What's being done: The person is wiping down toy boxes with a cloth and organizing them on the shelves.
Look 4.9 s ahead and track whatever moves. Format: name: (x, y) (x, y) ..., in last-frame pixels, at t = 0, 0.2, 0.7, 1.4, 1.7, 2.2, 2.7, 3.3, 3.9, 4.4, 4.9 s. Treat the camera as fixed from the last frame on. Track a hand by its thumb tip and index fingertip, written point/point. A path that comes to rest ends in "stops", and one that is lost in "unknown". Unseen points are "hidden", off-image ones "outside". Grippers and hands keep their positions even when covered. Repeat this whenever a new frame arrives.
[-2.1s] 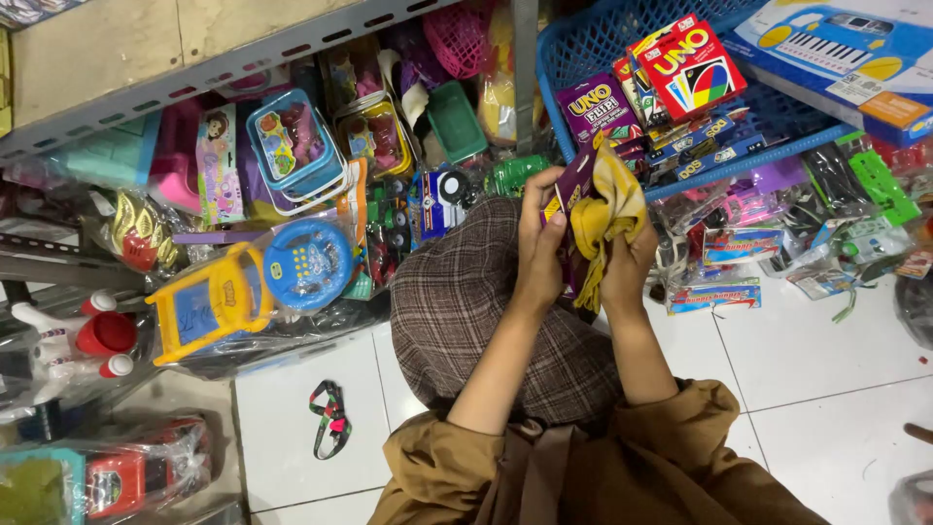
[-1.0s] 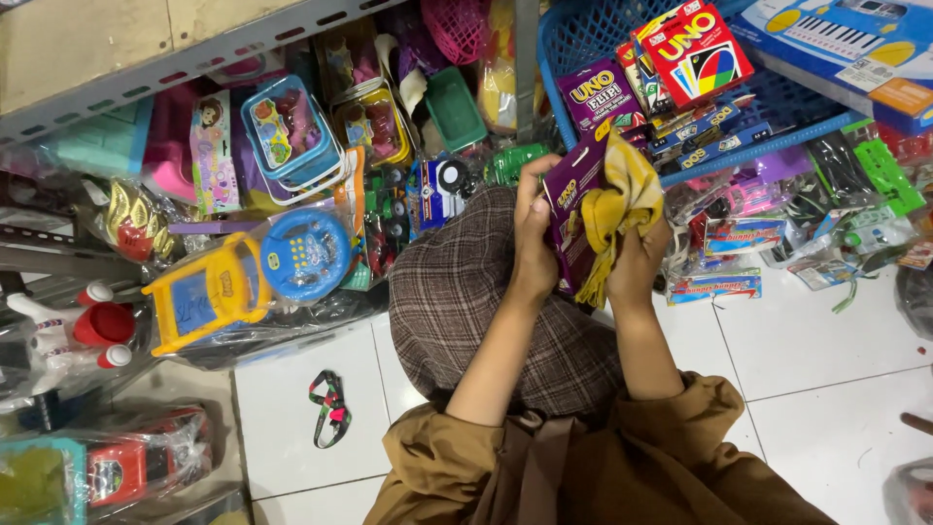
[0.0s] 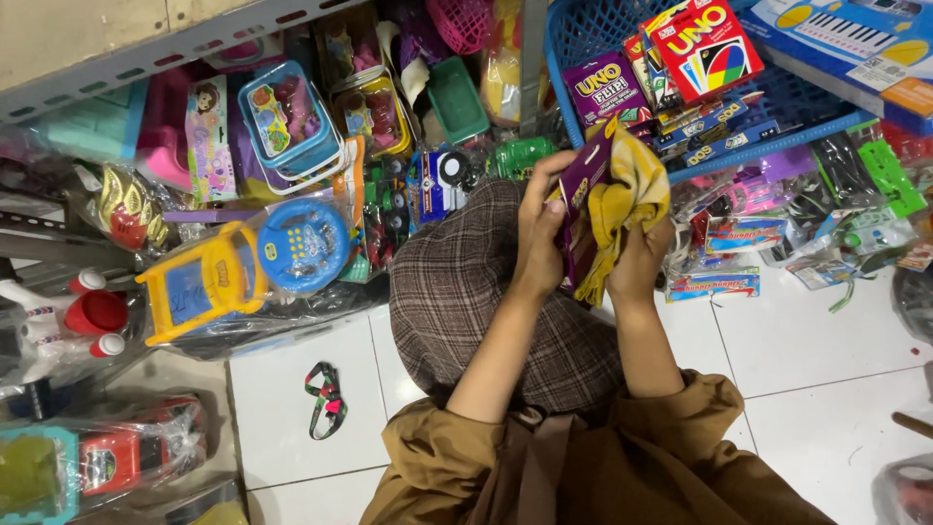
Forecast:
purple UNO Flip box: (580, 204) (583, 209) (593, 196) (546, 195) (525, 195) (497, 195) (513, 180) (525, 200) (498, 120) (482, 147) (500, 117)
yellow checked cloth: (625, 201) (626, 199) (632, 194) (536, 205) (513, 221) (582, 201) (583, 230) (549, 192) (525, 206) (518, 222) (526, 210)
left hand: (560, 199)/(579, 160) (567, 195)/(586, 172) (597, 203)/(593, 163) (522, 187)/(541, 174) (508, 178)/(507, 158) (450, 191)/(474, 147) (480, 167)/(471, 156) (510, 171)/(555, 144) (541, 182)/(537, 143) (465, 184)/(531, 140) (509, 181)/(530, 142)
right hand: (632, 199)/(627, 180) (630, 194)/(625, 172) (639, 199)/(627, 161) (544, 219)/(547, 154) (522, 242)/(510, 187) (572, 204)/(569, 161) (582, 228)/(591, 176) (556, 200)/(546, 131) (524, 221)/(502, 169) (535, 241)/(492, 196) (545, 225)/(494, 174)

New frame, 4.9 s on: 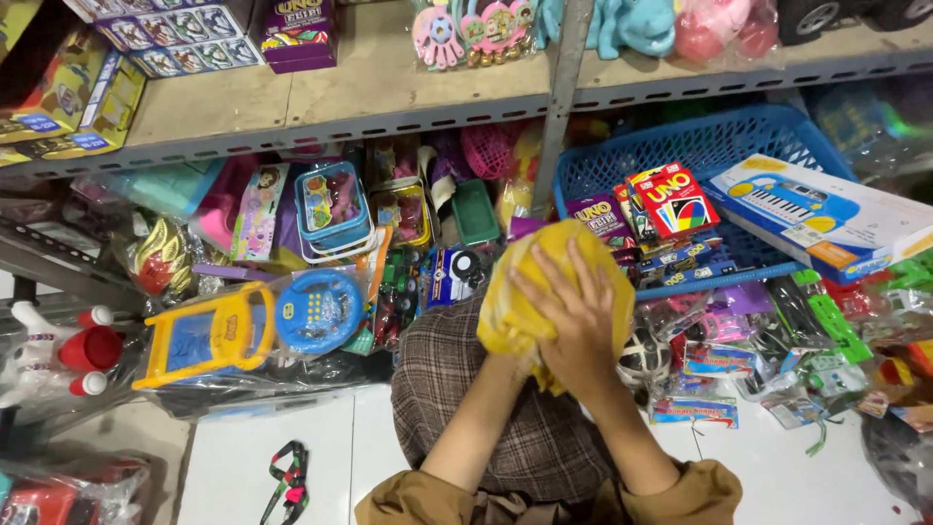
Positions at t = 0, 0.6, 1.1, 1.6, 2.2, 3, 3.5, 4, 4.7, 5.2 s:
purple UNO Flip box: (526, 230) (531, 239) (555, 298) (549, 294) (553, 274) (561, 299) (560, 276) (558, 253) (546, 263) (558, 266)
yellow checked cloth: (542, 296) (550, 301) (569, 291) (569, 287) (582, 289) (588, 298) (588, 295) (557, 305) (564, 324) (586, 331)
left hand: (527, 278)/(546, 254) (495, 266)/(550, 249) (544, 292)/(572, 280) (544, 295)/(570, 279) (536, 290)/(570, 274) (576, 298)/(572, 264) (595, 304)/(583, 257) (527, 278)/(571, 268) (509, 268)/(552, 253) (552, 273)/(524, 242)
right hand: (555, 312)/(522, 264) (546, 334)/(510, 290) (569, 290)/(564, 256) (576, 287)/(572, 255) (599, 289)/(593, 240) (598, 298)/(585, 265) (606, 305)/(594, 258) (560, 318)/(564, 277) (573, 334)/(551, 291) (588, 330)/(609, 278)

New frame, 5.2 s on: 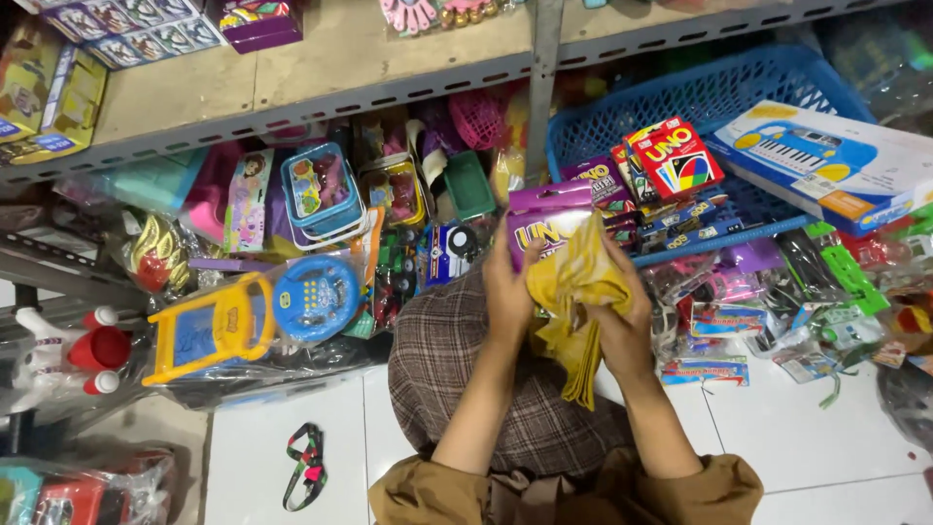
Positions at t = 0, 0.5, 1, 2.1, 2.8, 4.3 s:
purple UNO Flip box: (547, 230) (554, 257) (559, 265) (510, 201) (530, 211) (529, 205)
yellow checked cloth: (577, 296) (586, 276) (587, 256) (537, 255) (542, 275) (559, 282)
left hand: (541, 239)/(511, 208) (546, 245)/(525, 226) (555, 261)/(563, 229) (504, 253)/(542, 230) (487, 245)/(549, 219) (532, 255)/(553, 221)
right hand: (580, 295)/(600, 240) (594, 249)/(577, 226) (581, 243)/(588, 214) (554, 261)/(533, 209) (548, 287)/(529, 244) (543, 298)/(508, 248)

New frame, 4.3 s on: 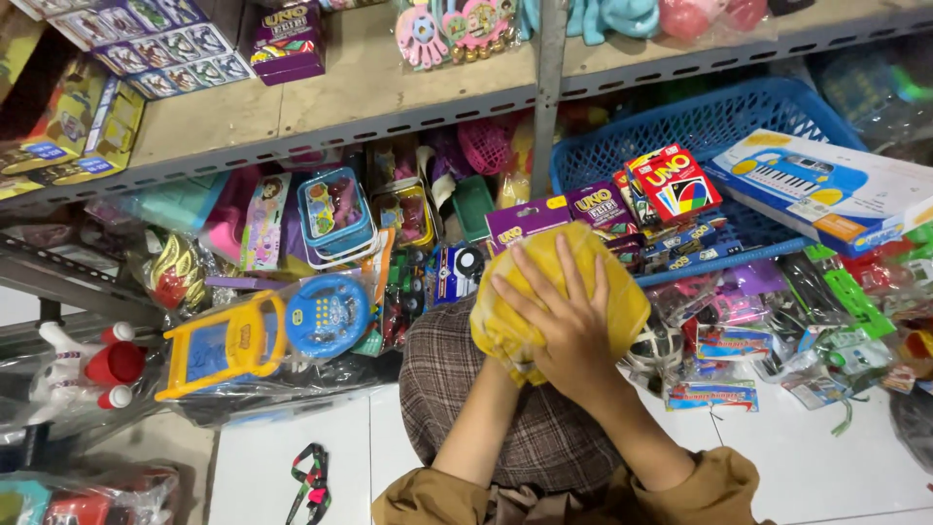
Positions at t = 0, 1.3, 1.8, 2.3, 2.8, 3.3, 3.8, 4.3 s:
purple UNO Flip box: (528, 226) (550, 252) (543, 250) (548, 224) (584, 320) (587, 324) (566, 309) (555, 279)
yellow checked cloth: (554, 299) (579, 284) (572, 285) (549, 295) (607, 269) (618, 271) (593, 289) (663, 287)
left hand: (530, 273)/(551, 241) (523, 263)/(575, 244) (517, 268)/(568, 249) (513, 259)/(563, 244) (594, 296)/(610, 269) (602, 303)/(605, 263) (564, 277)/(569, 251) (513, 264)/(559, 241)
right hand: (539, 314)/(506, 266) (584, 279)/(567, 235) (581, 283)/(561, 238) (555, 295)/(537, 261) (620, 246)/(616, 225) (631, 250)/(623, 234) (601, 292)/(605, 251) (667, 303)/(657, 264)

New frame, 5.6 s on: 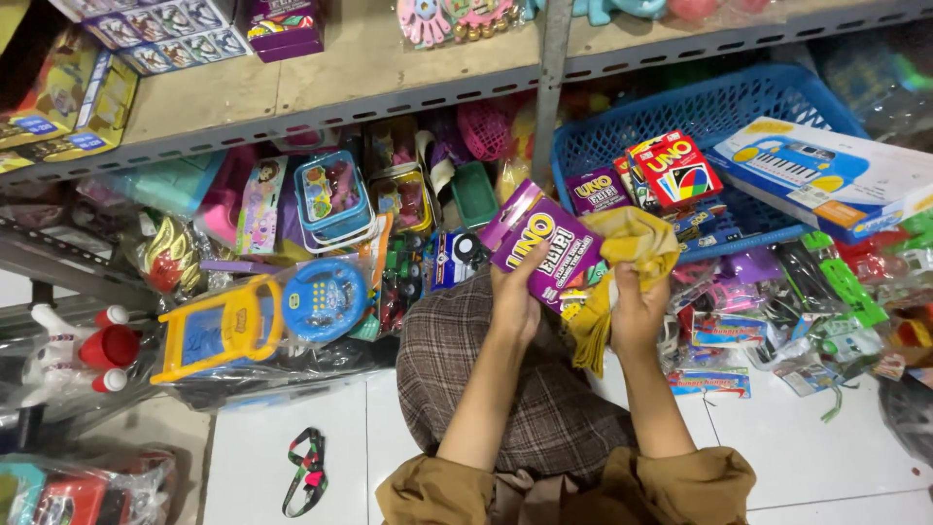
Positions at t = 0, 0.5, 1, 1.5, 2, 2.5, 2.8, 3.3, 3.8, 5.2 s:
purple UNO Flip box: (544, 251) (520, 254) (547, 238) (534, 220) (560, 220) (554, 251) (543, 242) (533, 262) (539, 257) (492, 239)
yellow checked cloth: (620, 267) (561, 309) (646, 311) (563, 278) (556, 277) (582, 275) (572, 282) (601, 283) (574, 319) (514, 299)
left hand: (541, 244)/(532, 221) (490, 239)/(512, 228) (487, 232)/(521, 207) (521, 237)/(541, 207) (520, 250)/(554, 208) (521, 274)/(572, 215) (516, 277)/(542, 247) (476, 260)/(527, 226) (507, 240)/(498, 238) (465, 257)/(507, 228)
right hand: (626, 263)/(634, 238) (570, 307)/(595, 283) (658, 313)/(663, 291) (536, 312)/(543, 249) (545, 284)/(553, 242) (568, 283)/(578, 244) (556, 307)/(577, 264) (594, 276)/(611, 243) (583, 314)/(608, 290) (517, 316)/(520, 275)

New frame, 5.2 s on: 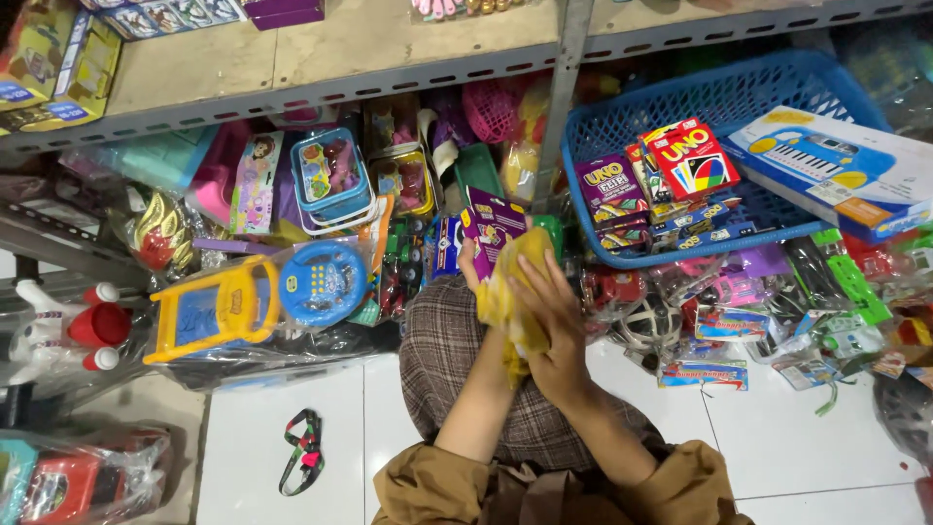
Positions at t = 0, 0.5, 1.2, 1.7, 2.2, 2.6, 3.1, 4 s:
purple UNO Flip box: (493, 230) (435, 257) (442, 263) outside outside outside outside outside
yellow checked cloth: (516, 295) (524, 289) (510, 102) (462, 153) (460, 142) (441, 120) (419, 139) (429, 155)
left hand: (465, 248)/(509, 220) (385, 255)/(455, 204) (461, 276)/(395, 209) (316, 10)/outside outside outside outside outside
right hand: (519, 313)/(523, 270) (529, 306)/(519, 288) (506, 115)/(518, 94) (473, 143)/(486, 120) (472, 130)/(491, 112) (482, 91)/(457, 69) (450, 109)/(431, 95) (462, 125)/(442, 110)

